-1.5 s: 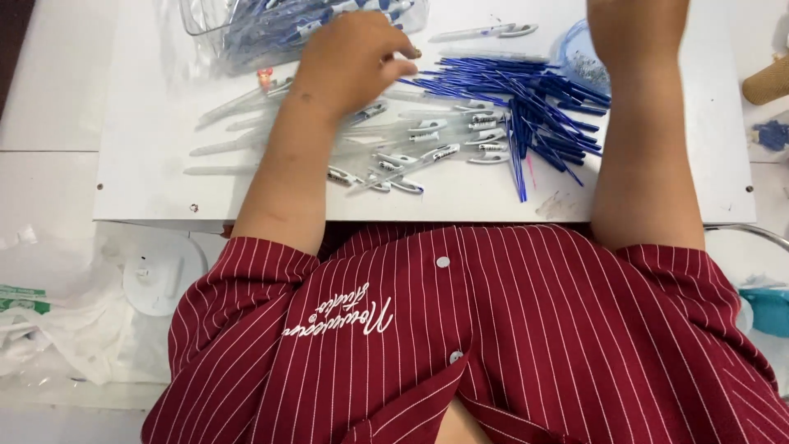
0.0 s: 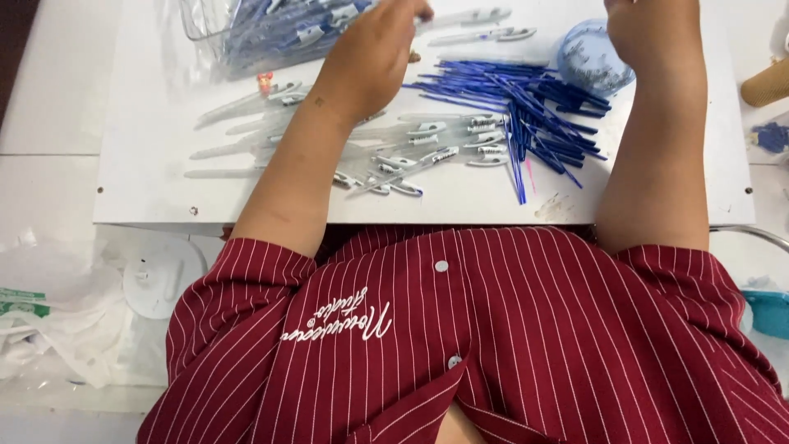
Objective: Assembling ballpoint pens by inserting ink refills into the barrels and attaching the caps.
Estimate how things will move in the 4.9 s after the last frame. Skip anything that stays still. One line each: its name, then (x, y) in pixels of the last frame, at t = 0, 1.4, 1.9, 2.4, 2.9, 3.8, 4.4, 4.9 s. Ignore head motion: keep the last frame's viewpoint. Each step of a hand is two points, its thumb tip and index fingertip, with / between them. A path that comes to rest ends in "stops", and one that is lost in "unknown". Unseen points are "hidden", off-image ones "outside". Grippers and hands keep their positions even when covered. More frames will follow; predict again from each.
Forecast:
clear pen barrel with white clip: (454, 20) (461, 12) (469, 16) (464, 28) (451, 35) (444, 25) hidden hidden
left hand: (412, 36)/(427, 22) (423, 33)/(441, 23) (431, 33)/(442, 21) (432, 46)/(438, 31) (434, 44)/(453, 20) (425, 31)/(450, 2) (409, 34)/outside (445, 54)/(453, 38)

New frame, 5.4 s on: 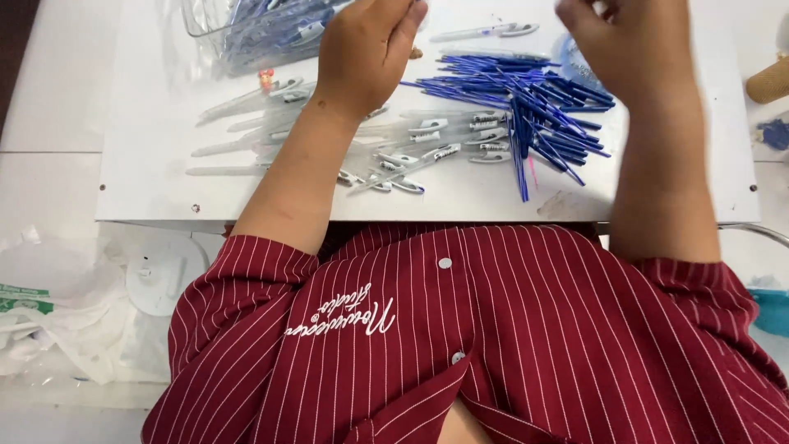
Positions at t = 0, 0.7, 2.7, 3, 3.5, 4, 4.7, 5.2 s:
clear pen barrel with white clip: hidden hidden (429, 17) (430, 12) (449, 37) (458, 22) hidden hidden
dark blue pen tube: hidden hidden (471, 8) (477, 5) (465, 35) (472, 21) hidden hidden
left hand: (418, 9)/(420, 21) (435, 32)/outside (442, 23)/outside (439, 22)/outside (445, 40)/(455, 17) unknown
right hand: (567, 32)/(569, 35) (570, 111)/(564, 107) (507, 3)/(504, 12) (509, 1)/(511, 9) (473, 28)/(469, 30) (486, 19)/(483, 22) outside/(525, 13) outside/(611, 4)

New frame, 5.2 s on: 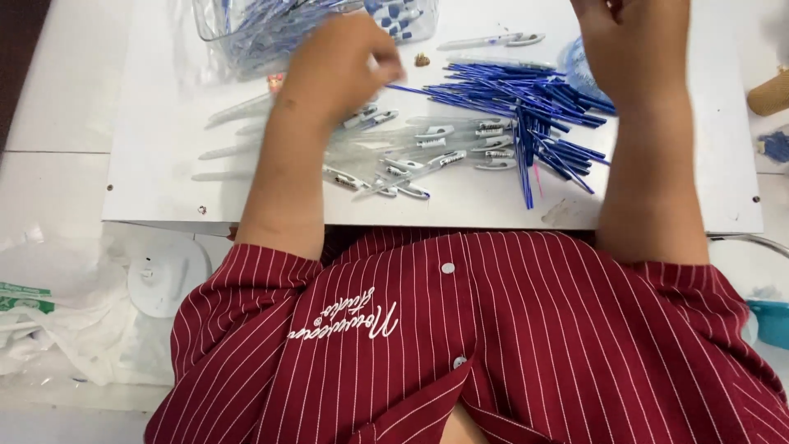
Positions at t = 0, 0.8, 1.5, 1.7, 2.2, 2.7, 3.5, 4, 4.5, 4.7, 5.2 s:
clear pen barrel with white clip: (375, 81) (375, 81) (392, 82) (401, 67) (423, 61) (451, 52) (468, 31) (456, 49) (449, 42) (456, 38) (455, 40)
left hand: (402, 70)/(398, 70) (370, 110)/(369, 110) (382, 75)/(381, 89) (383, 58)/(386, 65) (428, 63)/(423, 64) (448, 55)/(430, 68) (459, 38)/(460, 39) (460, 48)/(462, 54) stops
right hand: outside/(621, 13) (640, 69)/(645, 67) (620, 77)/(631, 76) (620, 81)/(625, 79) (608, 69)/(632, 84) (623, 39)/(626, 31) (477, 36)/(477, 35) (481, 33)/(479, 44) (476, 34)/(478, 42) (479, 27)/(479, 38) (469, 35)/(463, 33)

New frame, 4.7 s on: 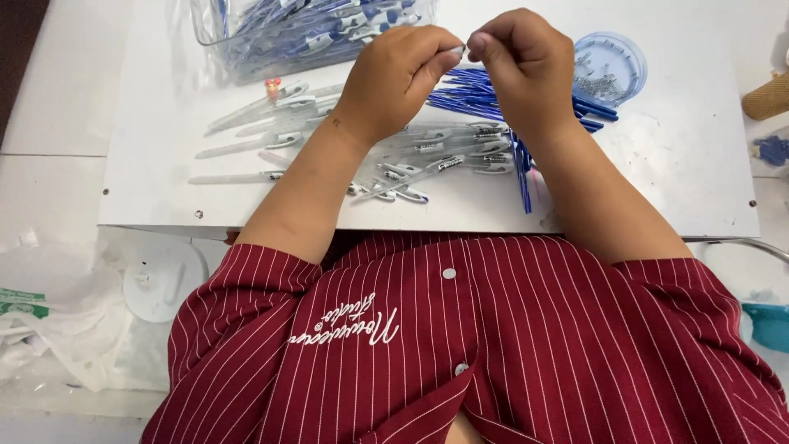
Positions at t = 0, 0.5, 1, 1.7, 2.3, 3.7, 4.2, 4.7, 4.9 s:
clear pen barrel with white clip: (456, 51) (453, 51) (431, 32) (451, 42) (449, 46) (460, 62) (434, 40) (404, 14) (425, 24)
left hand: (456, 55)/(459, 63) (459, 57)/(455, 63) (422, 37)/(446, 8) (445, 48)/(456, 28) (441, 55)/(450, 36) (445, 70)/(461, 54) (443, 60)/(435, 62) (404, 25)/(409, 25) (418, 36)/(419, 47)
right hand: (476, 37)/(476, 48) (466, 45)/(460, 43) (509, 44)/(508, 4) (501, 101)/(507, 98) (479, 66)/(479, 68) (476, 64)/(481, 64) (449, 92)/(443, 42) (594, 69)/(597, 55) (570, 144)/(573, 130)

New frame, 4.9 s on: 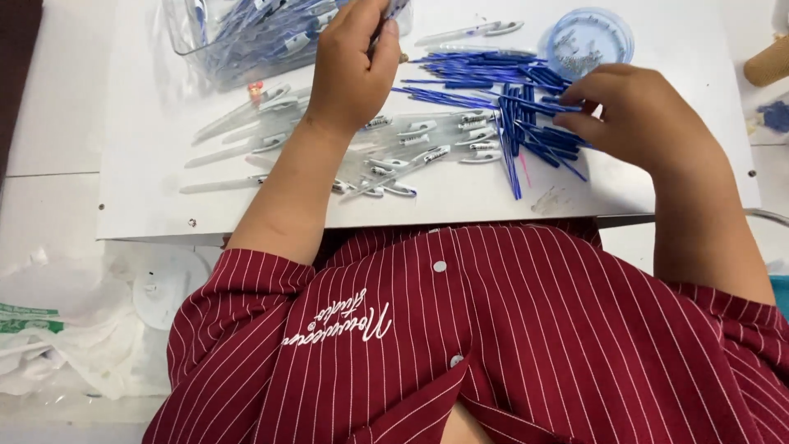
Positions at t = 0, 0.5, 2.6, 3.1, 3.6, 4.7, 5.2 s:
clear pen barrel with white clip: (393, 9) hidden hidden hidden (441, 29) (457, 33) (450, 25)
pile of blue refills and tubes: (520, 96) (506, 89) (470, 88) stops
left hand: (386, 23)/(388, 34) (391, 19)/(393, 37) (397, 36)/(424, 16) (397, 38)/(422, 21) (388, 47)/(431, 21) (408, 56)/(443, 33) (412, 45)/(442, 14)
right hand: (559, 120)/(560, 104) (493, 160)/(486, 105) (500, 23)/(490, 20) (518, 25)/(509, 33) unknown

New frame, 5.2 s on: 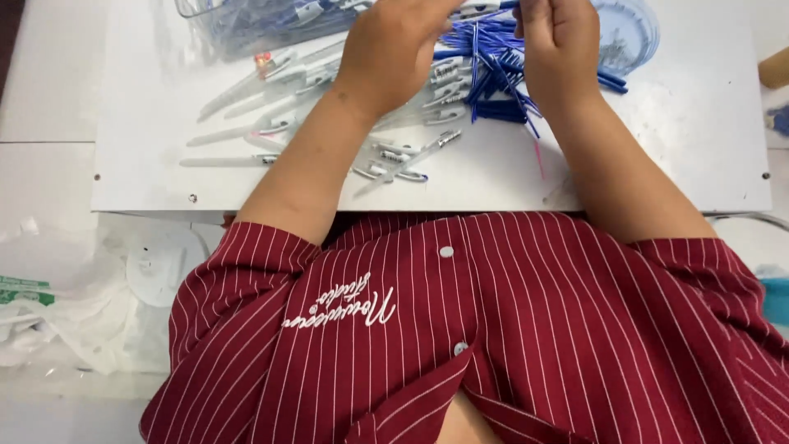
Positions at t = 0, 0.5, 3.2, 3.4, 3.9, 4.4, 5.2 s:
dark blue pen tube: (508, 5) (503, 24) hidden hidden hidden hidden hidden
clear pen barrel with white clip: hidden hidden (415, 68) (435, 29) hidden hidden (440, 16)
left hand: (433, 28)/outside (435, 32)/(463, 8) (432, 67)/(404, 80) (435, 31)/(430, 33) (439, 46)/(446, 13) (419, 31)/outside (426, 29)/(443, 8)
right hand: outside/(524, 28) (523, 7)/(519, 28) outside (615, 9)/(632, 6) (610, 30)/(607, 26) (603, 36)/(603, 38) (621, 23)/(613, 35)

